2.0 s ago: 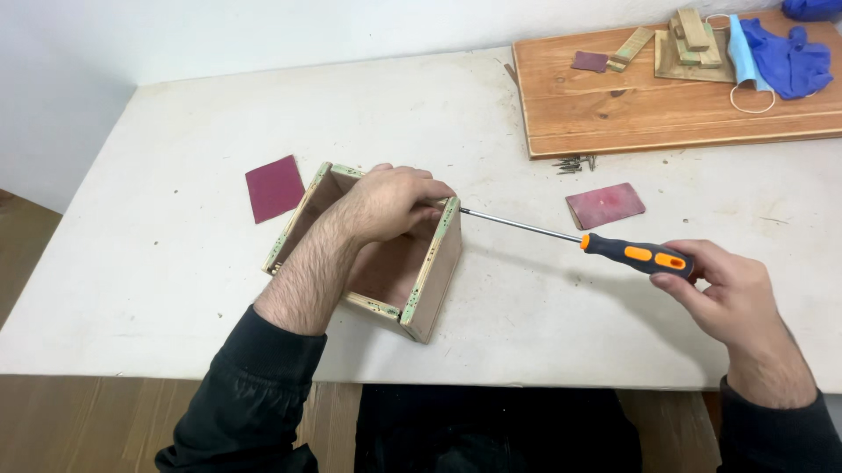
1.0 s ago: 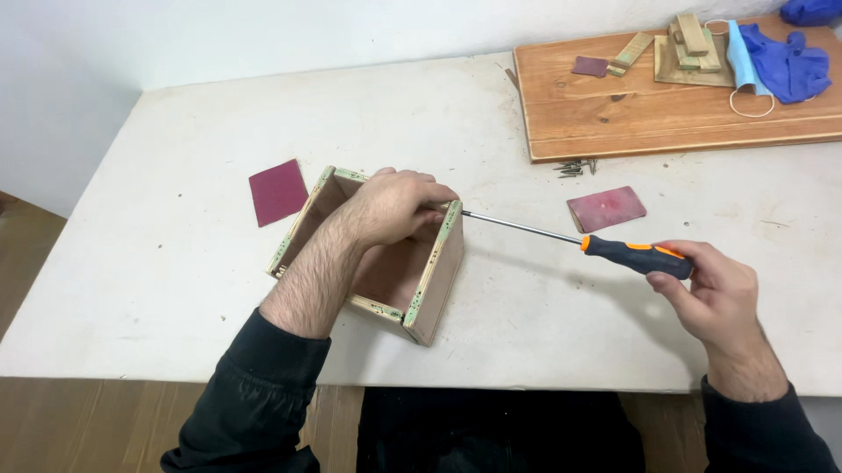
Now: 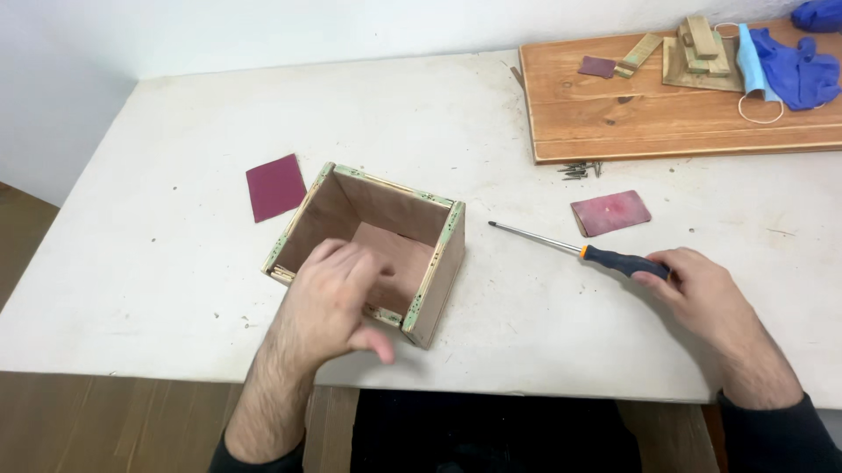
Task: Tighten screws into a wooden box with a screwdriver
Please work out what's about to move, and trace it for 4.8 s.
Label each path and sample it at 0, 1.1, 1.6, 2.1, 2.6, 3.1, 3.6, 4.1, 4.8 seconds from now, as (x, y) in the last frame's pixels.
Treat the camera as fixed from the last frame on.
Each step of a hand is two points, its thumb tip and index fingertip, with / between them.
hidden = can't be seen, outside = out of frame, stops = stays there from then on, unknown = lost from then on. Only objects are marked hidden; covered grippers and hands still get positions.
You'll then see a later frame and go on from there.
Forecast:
open wooden box: (368, 252) (378, 242) (378, 240) stops
black and orange screwdriver: (584, 252) (574, 253) (574, 253) (574, 253) (574, 253) (574, 253) (574, 253) (584, 267) (595, 315)
left hand: (389, 361)/(382, 280) (457, 308)/(409, 295) (451, 301)/(412, 291) (460, 305)/(412, 289) (456, 300)/(412, 288) (460, 303)/(411, 285) (451, 296)/(410, 284) stops
right hand: (639, 275)/(648, 266) (581, 170)/(576, 173) (567, 168)/(567, 166) (473, 303)/(462, 303) (449, 295)/(443, 291) (444, 295)/(444, 287) (534, 284)/(530, 257) (626, 288)/(626, 259) (654, 328)/(652, 302)

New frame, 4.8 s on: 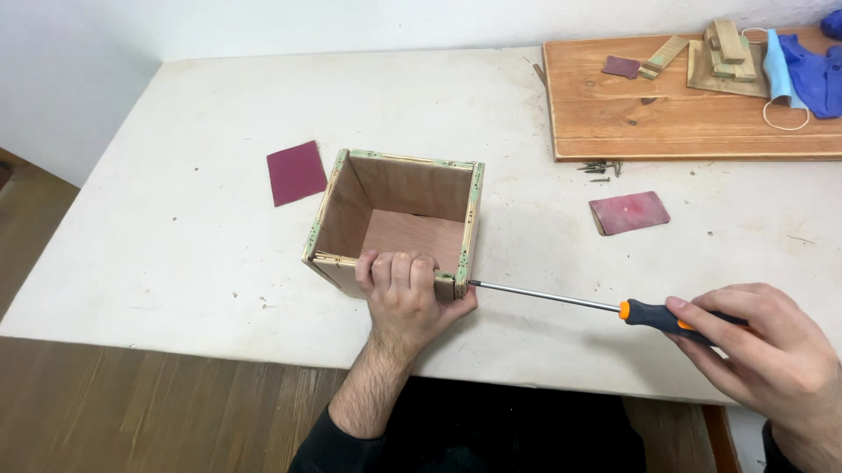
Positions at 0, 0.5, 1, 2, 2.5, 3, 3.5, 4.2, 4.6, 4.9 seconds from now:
open wooden box: (397, 225) (398, 226) (397, 226) (396, 226) (395, 229) (398, 231) (402, 220) (393, 219) (376, 239) (375, 239)
black and orange screwdriver: (618, 310) (615, 325) (610, 316) (611, 302) (633, 301) (651, 278) (641, 267) (646, 255) (636, 238) (636, 238)
left hand: (470, 282)/(427, 271) (471, 281)/(427, 273) (473, 284)/(428, 272) (476, 283)/(428, 269) (462, 281)/(448, 267) (366, 297)/(351, 260) (437, 274)/(413, 279) (455, 292)/(410, 287) (447, 242)/(430, 231) (449, 218)/(460, 208)
right hand: (676, 326)/(676, 300) (675, 350)/(678, 317) (676, 329)/(676, 282) (724, 302)/(717, 336) (760, 306)/(734, 314) (739, 292)/(731, 316) (707, 291)/(709, 305) (641, 277)/(669, 247) (585, 252)/(592, 235) (617, 181)/(611, 163)

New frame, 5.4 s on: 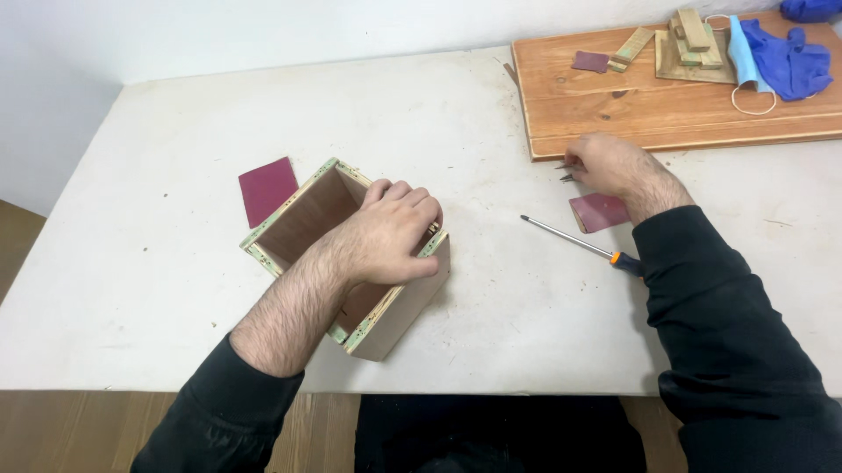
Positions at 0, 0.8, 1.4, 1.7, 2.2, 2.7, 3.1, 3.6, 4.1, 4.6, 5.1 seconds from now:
black and orange screwdriver: (613, 258) (613, 258) (613, 258) (613, 258) (613, 258) (613, 258) (613, 258) (613, 258) (612, 259) (625, 313) (586, 323)
right hand: (576, 172)/(569, 165) (568, 187)/(557, 176) (473, 253)/(468, 247) (463, 247)/(461, 243) (452, 253)/(452, 244) (457, 238)/(456, 262) (460, 244)/(457, 240) (467, 243)/(468, 232) (650, 301)/(664, 269) (670, 343)/(695, 313) (640, 346)/(663, 323)

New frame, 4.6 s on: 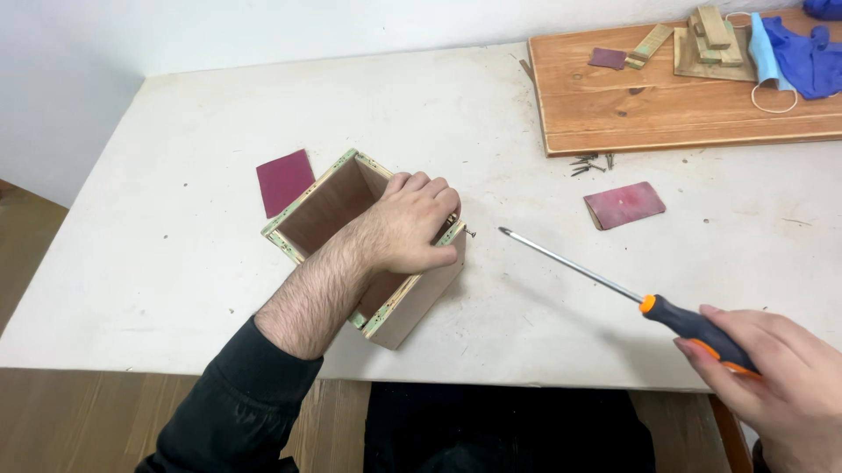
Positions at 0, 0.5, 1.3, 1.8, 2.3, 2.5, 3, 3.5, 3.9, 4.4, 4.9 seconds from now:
black and orange screwdriver: (642, 302) (608, 308) (604, 297) (594, 305) (599, 296) (599, 297) (596, 303) (590, 307) (589, 306) (592, 301) (585, 305)
right hand: (684, 338)/(711, 308) (655, 339)/(679, 316) (656, 326)/(674, 307) (676, 351)/(663, 324) (680, 345)/(680, 321) (660, 369)/(690, 340) (655, 398)/(700, 325) (654, 389)/(692, 320) (658, 365)/(660, 313) (673, 356)/(672, 325) (659, 365)/(669, 336)

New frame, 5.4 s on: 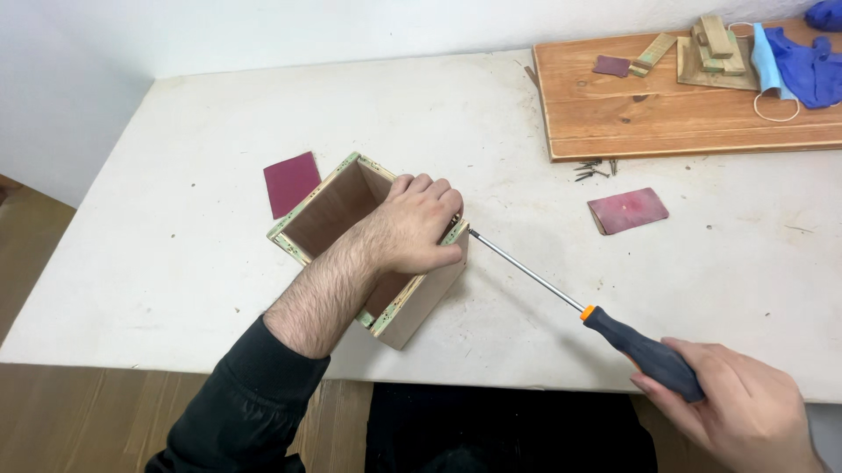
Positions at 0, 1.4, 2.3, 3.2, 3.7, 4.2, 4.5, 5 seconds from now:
right hand: (644, 378)/(668, 342) (652, 382)/(685, 338) (663, 375)/(680, 345) (653, 373)/(677, 332) (647, 368)/(679, 333) (655, 363)/(684, 326) (648, 373)/(662, 324) (656, 362)/(654, 336)

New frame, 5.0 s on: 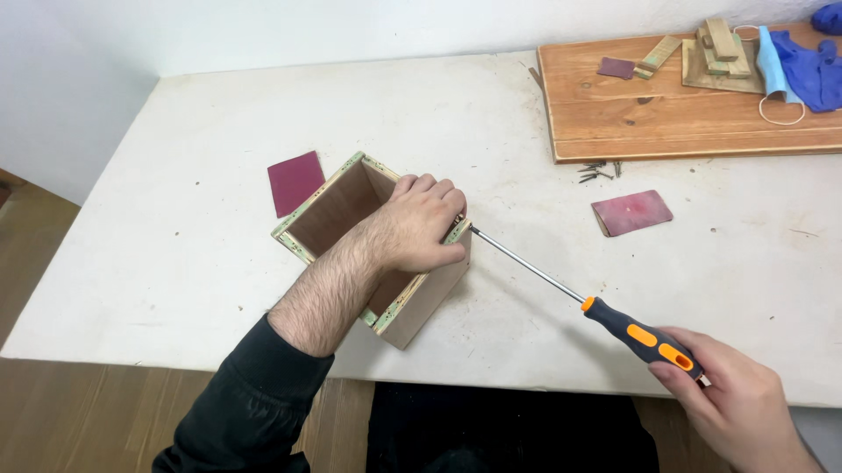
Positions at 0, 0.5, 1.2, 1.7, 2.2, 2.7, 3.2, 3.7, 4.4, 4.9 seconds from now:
left hand: (458, 248)/(454, 220) (458, 247)/(454, 219) (425, 187)/(433, 187) (456, 215)/(458, 217) (447, 207)/(450, 217) (445, 223)/(456, 224) (455, 209)/(452, 212) (460, 215)/(442, 219) (452, 206)/(435, 219) (439, 192)/(431, 202)
right hand: (659, 365)/(657, 339) (669, 356)/(669, 319) (645, 377)/(668, 336) (645, 372)/(659, 342) (648, 369)/(662, 337) (646, 370)/(660, 337) (645, 359)/(671, 330) (672, 348)/(673, 336) (663, 347)/(670, 333) (667, 344)/(652, 348)

